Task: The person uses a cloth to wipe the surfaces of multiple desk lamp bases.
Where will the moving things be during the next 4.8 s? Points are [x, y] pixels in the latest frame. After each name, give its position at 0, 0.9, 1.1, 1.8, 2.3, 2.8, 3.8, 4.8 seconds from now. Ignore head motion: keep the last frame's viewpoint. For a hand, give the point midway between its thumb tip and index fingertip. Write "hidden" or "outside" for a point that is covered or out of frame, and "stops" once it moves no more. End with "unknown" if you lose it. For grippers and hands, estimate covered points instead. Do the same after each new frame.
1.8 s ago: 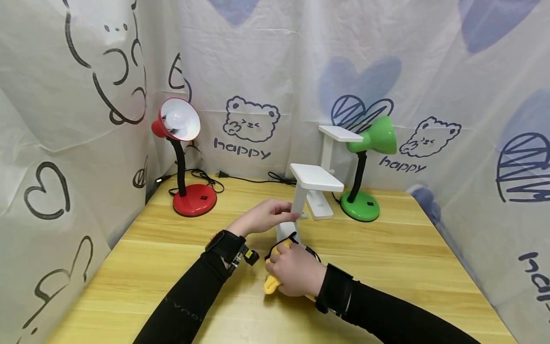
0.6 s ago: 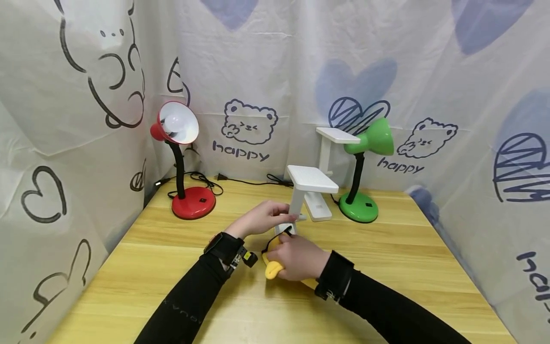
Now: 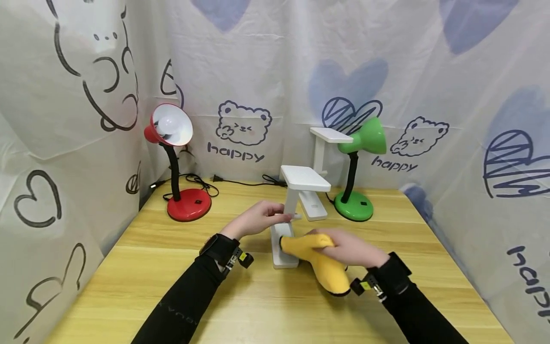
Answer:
yellow cloth with black trim: [320, 260] [374, 245] [375, 245] [376, 245] [378, 246] stops
white folding desk lamp: [290, 207] [288, 204] [284, 193] [284, 174] stops
red gooseneck desk lamp: [174, 167] [174, 167] [174, 167] [174, 167] [174, 167] [174, 167] [174, 170] [200, 180]
left hand: [289, 218] [286, 211] [283, 199] [280, 174] [272, 212] [272, 216] [172, 186] [198, 199]
right hand: [307, 247] [384, 232] [384, 232] [385, 233] [387, 234] [392, 234] stops

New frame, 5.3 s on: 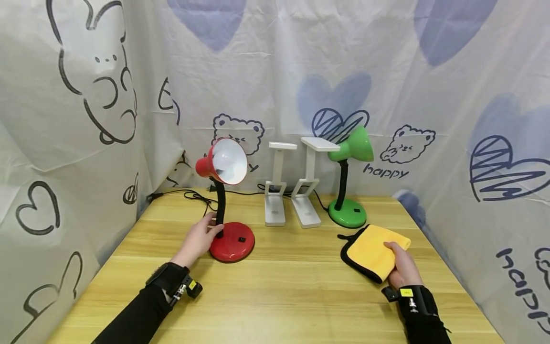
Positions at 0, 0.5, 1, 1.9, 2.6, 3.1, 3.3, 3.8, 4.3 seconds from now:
yellow cloth with black trim: [374, 252] [373, 252] [372, 251] [282, 248] [279, 241] [274, 267] [263, 274] [250, 271] [277, 279]
red gooseneck desk lamp: [221, 202] [247, 211] [264, 214] stops
left hand: [218, 219] [243, 231] [261, 238] [261, 237] [259, 239] stops
right hand: [383, 241] [383, 241] [383, 239] [273, 255] [266, 251] [265, 281] [254, 290] [241, 286] [275, 295]

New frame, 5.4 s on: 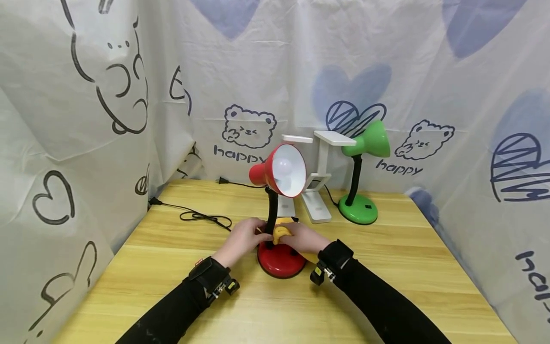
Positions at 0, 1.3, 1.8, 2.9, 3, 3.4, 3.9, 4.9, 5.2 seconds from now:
yellow cloth with black trim: [284, 232] [305, 249] [290, 239] [300, 249] [296, 243] [290, 238] [288, 260] [288, 240] [287, 248]
right hand: [274, 236] [297, 246] [278, 235] [292, 246] [289, 240] [279, 238] [274, 273] [277, 244] [276, 258]

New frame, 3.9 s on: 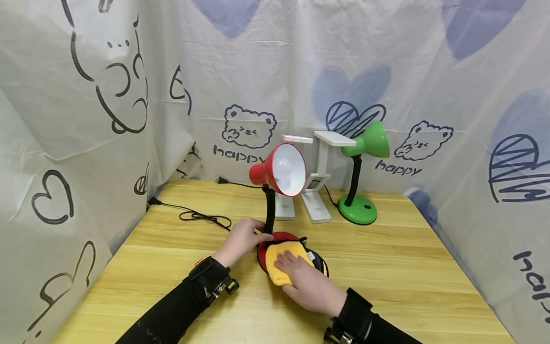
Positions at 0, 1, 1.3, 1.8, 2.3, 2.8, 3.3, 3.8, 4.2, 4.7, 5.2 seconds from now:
yellow cloth with black trim: [288, 260] [288, 240] [287, 248] [273, 267] [274, 264] [289, 252] [287, 248] [288, 260] [289, 248] [292, 242] [294, 241]
right hand: [274, 273] [277, 244] [276, 258] [259, 280] [265, 276] [280, 255] [278, 253] [279, 268] [280, 243] [275, 230] [279, 229]

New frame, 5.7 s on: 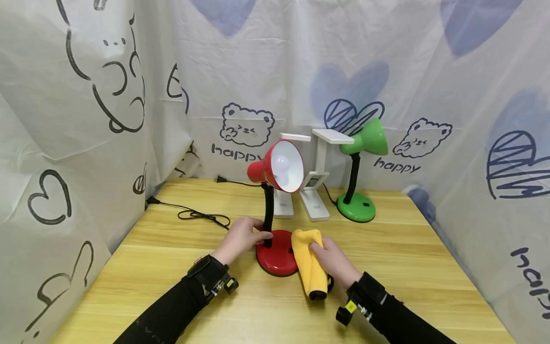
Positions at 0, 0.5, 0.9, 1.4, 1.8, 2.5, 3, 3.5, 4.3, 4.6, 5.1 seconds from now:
yellow cloth with black trim: [309, 263] [308, 268] [296, 244] [292, 239] [311, 252] [313, 257] [288, 235] [297, 246] [289, 265] [269, 262] [279, 264]
right hand: [304, 248] [303, 252] [282, 230] [278, 227] [299, 238] [301, 244] [278, 233] [296, 261] [283, 286] [259, 280] [273, 284]

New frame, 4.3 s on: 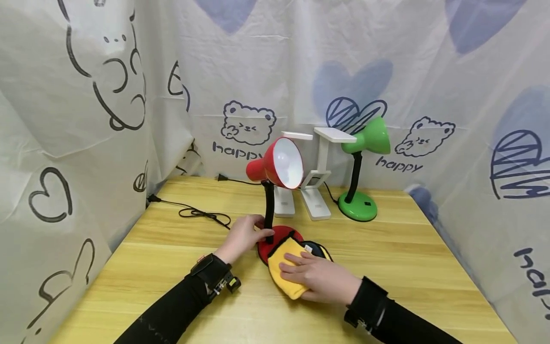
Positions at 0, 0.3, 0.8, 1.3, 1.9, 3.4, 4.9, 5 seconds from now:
yellow cloth with black trim: [290, 265] [271, 261] [280, 263] [315, 260] [278, 260] [287, 249] [289, 253] [289, 261]
right hand: [284, 285] [260, 279] [274, 283] [307, 276] [262, 275] [278, 263] [286, 265] [291, 270]

